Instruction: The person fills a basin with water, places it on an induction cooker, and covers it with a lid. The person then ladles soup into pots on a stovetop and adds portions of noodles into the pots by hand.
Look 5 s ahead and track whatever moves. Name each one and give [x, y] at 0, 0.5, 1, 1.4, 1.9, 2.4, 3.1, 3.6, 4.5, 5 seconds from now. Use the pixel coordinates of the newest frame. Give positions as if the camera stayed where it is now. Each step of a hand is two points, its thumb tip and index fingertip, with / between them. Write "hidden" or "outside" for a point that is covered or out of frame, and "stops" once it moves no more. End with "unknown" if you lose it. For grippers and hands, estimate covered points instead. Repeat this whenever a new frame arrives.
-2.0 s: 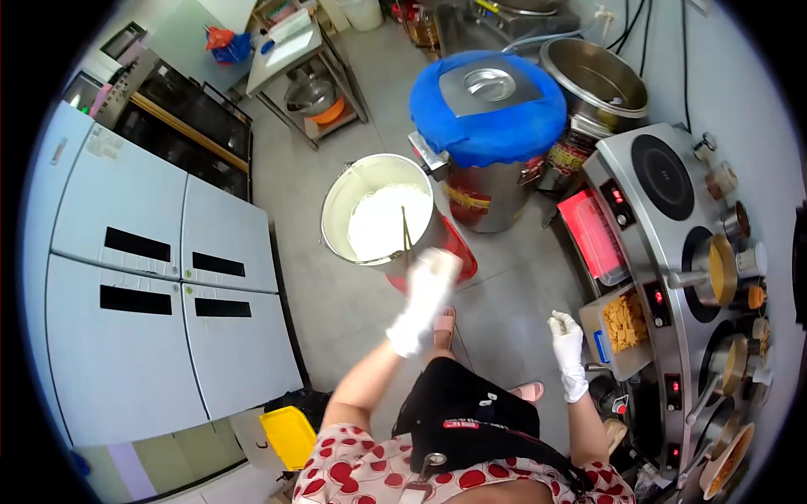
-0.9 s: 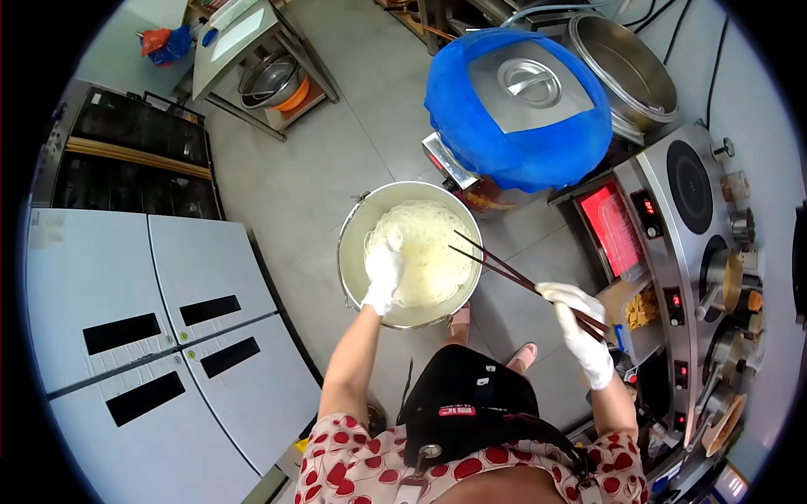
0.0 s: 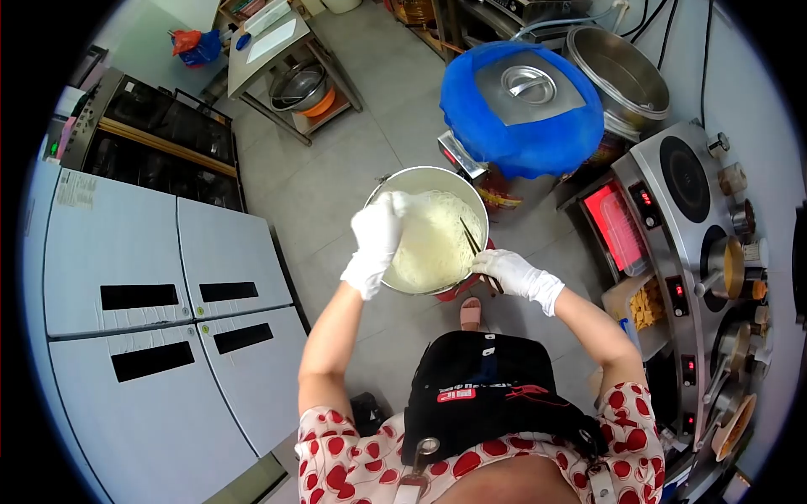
pair of long dark wooden chopsticks: [480, 257] [455, 278] stops
bunch of white rice noodles: [410, 220] [374, 195] [350, 185] [322, 146] [367, 197] [365, 192] [361, 219] [377, 227] [343, 198] [381, 194]
left hand: [400, 202]/[391, 205] [336, 157]/[317, 140] [292, 124]/[289, 100] [252, 79]/[255, 39] [326, 149]/[324, 151] [324, 158]/[328, 144] [328, 185]/[336, 184] [351, 212]/[356, 201] [295, 154]/[316, 148] [400, 196]/[396, 176]
right hand: [490, 281]/[479, 273] [515, 258]/[495, 235] [452, 233]/[457, 167] [442, 226]/[436, 181] [422, 173]/[411, 175] [427, 225]/[425, 224] [395, 185]/[395, 191] [420, 198]/[424, 194] [413, 216]/[422, 212] [365, 179]/[372, 177]

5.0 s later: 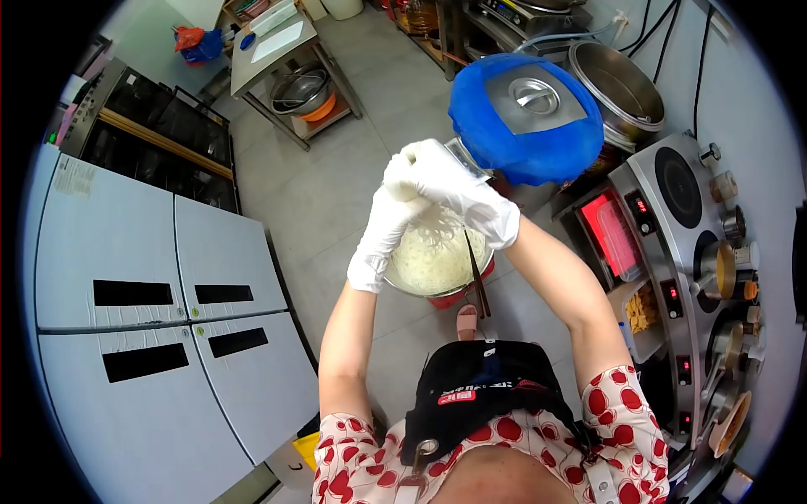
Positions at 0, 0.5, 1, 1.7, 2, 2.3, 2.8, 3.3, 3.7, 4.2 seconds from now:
bunch of white rice noodles: [406, 192] [395, 178] [415, 211] [343, 121] [375, 195] [431, 205] [405, 146] [476, 54] [767, 196] [789, 251]
left hand: [426, 193]/[419, 175] [401, 167]/[401, 148] [408, 188]/[399, 180] [310, 46]/[319, 42] [353, 136]/[363, 159] [401, 178]/[419, 169] [411, 89]/[412, 71] outside unknown
right hand: [393, 175]/[398, 174] [466, 203]/[464, 200] [485, 201]/[486, 205] [382, 222]/[385, 193] [439, 209]/[444, 208] [410, 178]/[425, 182] [493, 195]/[494, 168] [510, 202]/[495, 203] unknown

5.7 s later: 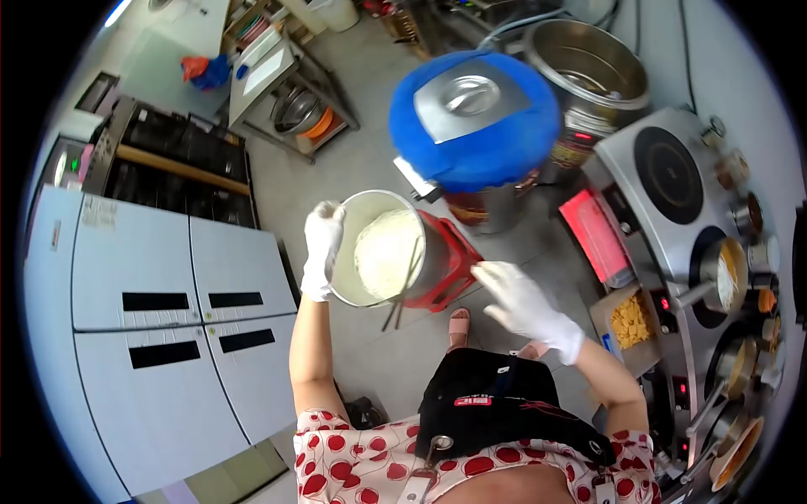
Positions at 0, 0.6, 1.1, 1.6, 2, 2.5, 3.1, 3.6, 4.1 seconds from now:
pair of long dark wooden chopsticks: [403, 290] [403, 264] [404, 263] [407, 286] stops
bunch of white rice noodles: hidden hidden [343, 230] [242, 222] [179, 209] [275, 227] [255, 200] [329, 238] [297, 240]
left hand: [343, 206]/[342, 207] [408, 232]/[375, 240] [340, 231]/[335, 225] [228, 214]/[233, 200] [144, 201]/[152, 180] [269, 213]/[268, 208] [205, 193]/[216, 184] [314, 226]/[330, 217] [298, 242]/[300, 230]
right hand: [488, 308]/[477, 272] [394, 280]/[396, 267] [394, 285]/[393, 270] [417, 286]/[406, 267] [303, 258]/[311, 180] [378, 251]/[391, 195] [338, 246]/[345, 244] [317, 220]/[329, 219] [381, 227]/[384, 223]

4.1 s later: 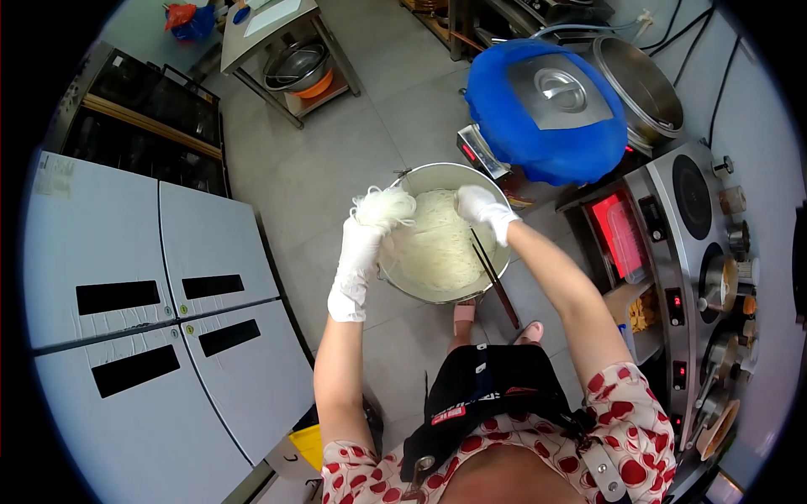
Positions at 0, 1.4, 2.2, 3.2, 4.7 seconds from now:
bunch of white rice noodles: [391, 214] [420, 172] [506, 114] [782, 373] hidden
left hand: [396, 217]/[395, 200] [427, 152]/[421, 121] [617, 48]/outside unknown
right hand: [461, 208]/[461, 203] [478, 171]/[479, 151] [573, 180]/[568, 189] unknown

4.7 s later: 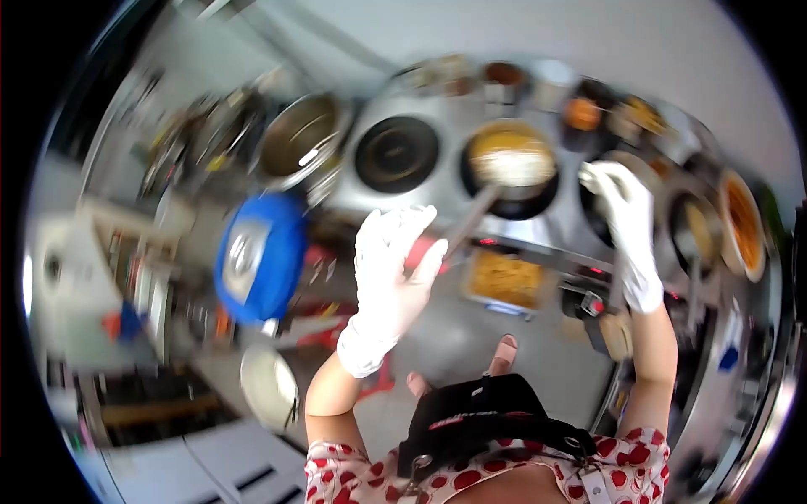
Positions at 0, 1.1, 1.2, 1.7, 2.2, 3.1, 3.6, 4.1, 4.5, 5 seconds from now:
pair of long dark wooden chopsticks: [293, 409] [271, 382] [269, 378] [286, 395] [285, 402] [315, 400] stops
bunch of white rice noodles: hidden hidden hidden [245, 401] [148, 439] [184, 403] [214, 412] [190, 410] [131, 434] [115, 433]
left hand: [437, 248]/[430, 215] [330, 385]/[318, 375] [321, 382]/[319, 379] [245, 405]/[239, 404] [139, 438]/[136, 428] [145, 426]/[146, 418] [212, 406]/[214, 399] [191, 407]/[188, 398] [108, 427]/[104, 414] unknown
right hand: [597, 177]/[591, 172] [268, 389]/[266, 389] [266, 387]/[263, 385] [286, 411]/[277, 407] [281, 419]/[273, 415] [256, 416]/[245, 392] [211, 415]/[215, 410] [183, 414]/[183, 400] [227, 397]/[220, 369] [207, 444]/[181, 396]

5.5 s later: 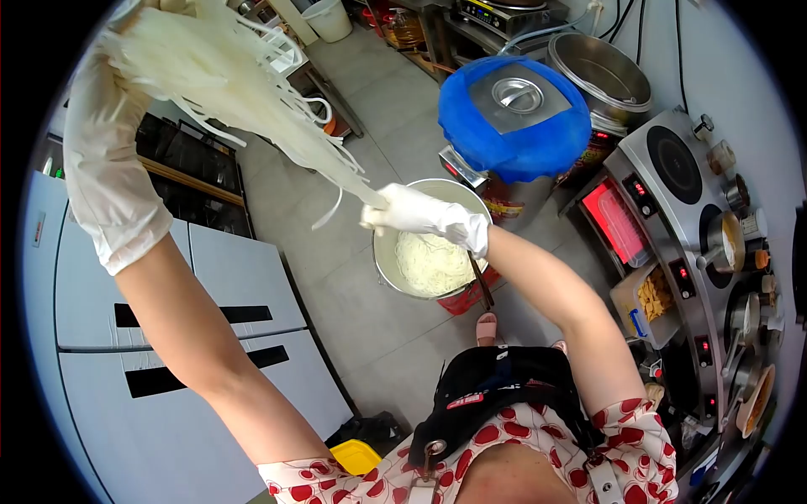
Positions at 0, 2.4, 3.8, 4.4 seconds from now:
bunch of white rice noodles: [233, 82] hidden [770, 401] [771, 397]

